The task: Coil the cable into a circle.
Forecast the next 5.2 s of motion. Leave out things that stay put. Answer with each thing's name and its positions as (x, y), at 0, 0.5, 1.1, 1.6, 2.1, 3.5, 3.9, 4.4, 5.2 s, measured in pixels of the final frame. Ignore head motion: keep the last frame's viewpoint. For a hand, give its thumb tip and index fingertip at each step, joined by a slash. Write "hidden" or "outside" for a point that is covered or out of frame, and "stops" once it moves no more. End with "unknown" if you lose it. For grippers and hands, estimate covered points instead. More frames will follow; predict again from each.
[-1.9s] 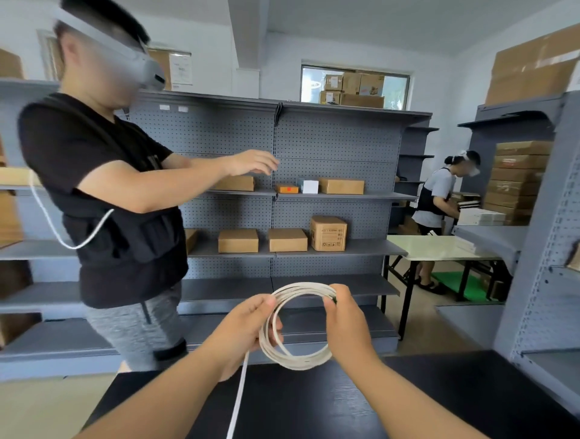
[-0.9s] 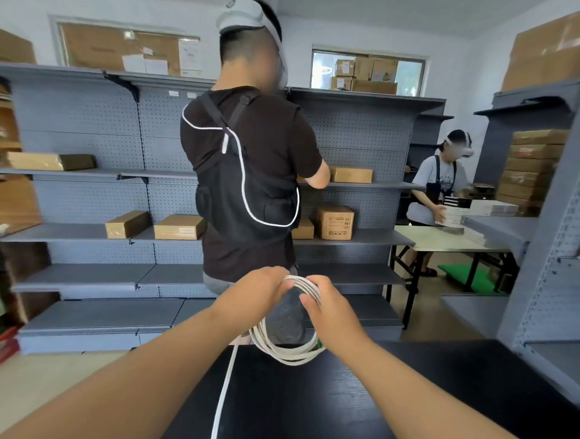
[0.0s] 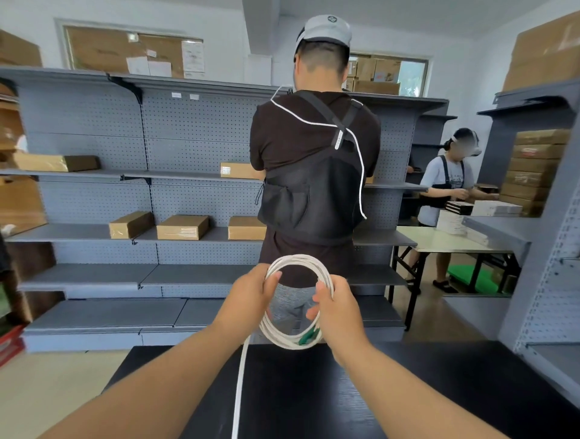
white cable: (295, 302) (284, 305) (299, 279) (297, 201) (294, 314) (293, 328) (298, 319) (293, 322) (302, 317)
left hand: (277, 268)/(273, 283) (295, 263)/(280, 273) (279, 252)/(285, 266) (282, 168)/(286, 159) (272, 278)/(284, 290) (274, 296)/(281, 311) (271, 295)/(283, 305) (273, 281)/(278, 290) (281, 292)/(283, 307)
right hand: (321, 279)/(316, 278) (307, 261)/(300, 256) (330, 243)/(321, 241) (333, 188)/(326, 184) (321, 279)/(313, 275) (307, 291)/(302, 291) (326, 289)/(318, 289) (317, 292)/(314, 284) (332, 284)/(325, 281)

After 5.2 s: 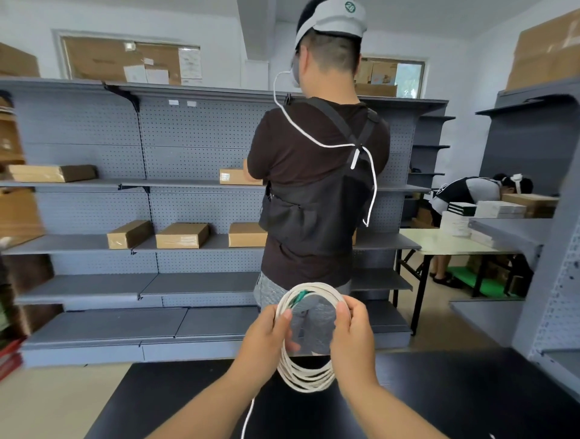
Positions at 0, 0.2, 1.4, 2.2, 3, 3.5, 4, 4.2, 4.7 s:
white cable: (310, 337) (306, 336) (293, 354) (295, 342) (301, 328) (295, 331) (298, 343) (304, 336) (313, 337)
left hand: (287, 309)/(289, 326) (285, 303)/(288, 316) (292, 308)/(295, 316) (298, 303)/(301, 312) (291, 310)/(287, 315) (290, 295)/(283, 296) (296, 311)/(290, 316) (292, 320)/(288, 327) (295, 331)/(295, 328)
right hand: (341, 299)/(333, 296) (335, 303)/(328, 299) (297, 319)/(303, 283) (313, 301)/(311, 277) (332, 290)/(326, 281) (314, 304)/(326, 277) (316, 303)/(317, 304) (327, 299)/(325, 298) (329, 302)/(330, 299)

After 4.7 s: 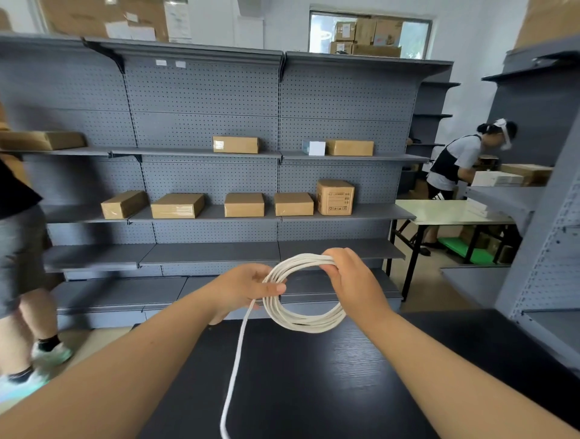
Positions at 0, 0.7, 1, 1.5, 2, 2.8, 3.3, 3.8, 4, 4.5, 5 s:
white cable: (304, 292) (307, 284) (305, 285) (298, 288) (302, 289) (289, 300) (292, 299) (286, 302) (285, 303) (297, 292) (291, 299)
left hand: (287, 286)/(288, 284) (284, 259)/(290, 264) (281, 256)/(291, 255) (284, 244)/(290, 247) (292, 255)/(293, 270) (286, 264)/(282, 271) (288, 276)/(285, 273) (276, 269)/(275, 274) (279, 271)/(280, 271) (277, 268)/(283, 272) (276, 268)/(278, 272)
right hand: (320, 260)/(322, 258) (332, 252)/(330, 251) (335, 254)/(331, 258) (309, 255)/(315, 238) (319, 244)/(316, 255) (304, 263)/(307, 248) (315, 257)/(313, 255) (302, 271)/(308, 248) (305, 268)/(300, 263) (323, 262)/(317, 262) (302, 272)/(304, 256)

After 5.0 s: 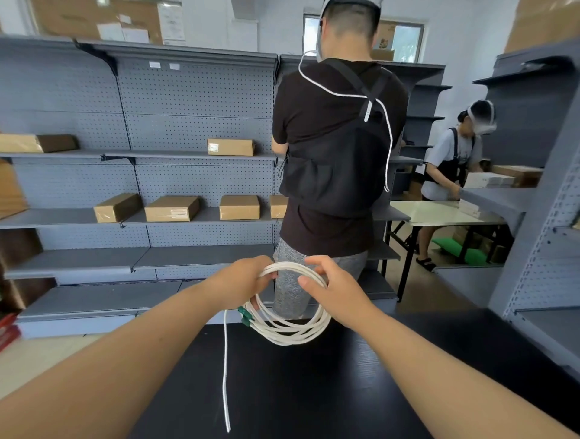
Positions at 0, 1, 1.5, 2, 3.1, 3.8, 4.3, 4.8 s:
white cable: (287, 303) (294, 281) (287, 284) (285, 300) (284, 300) (296, 281) (286, 283) (290, 289)
left hand: (272, 272)/(274, 276) (286, 269)/(277, 262) (266, 255)/(267, 254) (278, 268)/(273, 257) (275, 267)/(270, 266) (259, 258)/(262, 266) (259, 253)/(259, 257) (279, 270)/(267, 268)
right hand: (299, 275)/(300, 259) (324, 255)/(317, 263) (304, 273)/(305, 265) (302, 265)/(299, 259) (298, 261)/(301, 257) (318, 252)/(323, 245) (310, 256)/(307, 250) (310, 258)/(307, 253)

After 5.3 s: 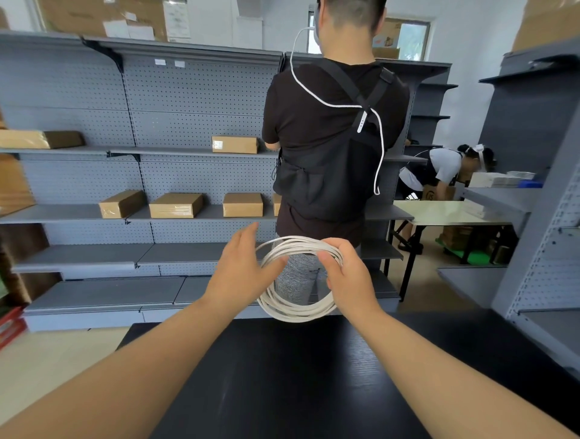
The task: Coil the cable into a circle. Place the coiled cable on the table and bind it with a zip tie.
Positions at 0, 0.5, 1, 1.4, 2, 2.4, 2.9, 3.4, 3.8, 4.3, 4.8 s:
white cable: (298, 279) (301, 278) (293, 272) (282, 267) (269, 298) (270, 333) (247, 346) (239, 356) (276, 362) (358, 355) (395, 358)
left hand: (285, 254)/(257, 219) (323, 330)/(286, 243) (294, 309)/(284, 240) (288, 285)/(260, 221) (262, 291)/(258, 281) (256, 328)/(258, 318) (221, 350)/(226, 336) (227, 354)/(225, 347) (258, 356)/(250, 356) (343, 352)/(334, 351) (383, 360)/(373, 355)
right hand: (318, 251)/(316, 243) (314, 248)/(310, 240) (308, 242)/(305, 236) (302, 246)/(297, 240) (273, 329)/(282, 262) (279, 355)/(275, 321) (262, 346)/(269, 335) (245, 368)/(247, 343) (292, 366)/(296, 355) (373, 355)/(378, 347) (413, 360)/(413, 351)

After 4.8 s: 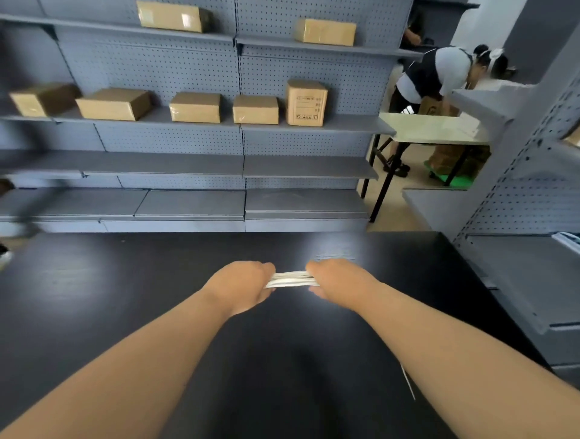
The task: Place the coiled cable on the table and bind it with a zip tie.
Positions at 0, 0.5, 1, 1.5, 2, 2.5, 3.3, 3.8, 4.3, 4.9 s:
white cable: (290, 279) (307, 308) (316, 308) (322, 305) (318, 304) (318, 304) (318, 307) (317, 307) stops
white zip tie: (406, 378) (406, 378) (406, 378) (406, 378) (400, 333) (392, 317) (389, 300) (385, 307) (379, 296) (376, 306)
left hand: (273, 281)/(266, 275) (300, 308)/(294, 299) (316, 313)/(305, 300) (316, 310)/(310, 298) (316, 310)/(306, 301) (313, 315)/(306, 300) (309, 322)/(307, 299) (297, 323)/(308, 301) stops
right hand: (309, 282)/(314, 273) (323, 312)/(327, 304) (326, 313)/(333, 305) (327, 316)/(328, 289) (386, 321)/(395, 323) (390, 325)/(395, 332) (384, 308)/(381, 308) (376, 311)/(372, 301) (374, 310)/(372, 305) (372, 319)/(373, 315)

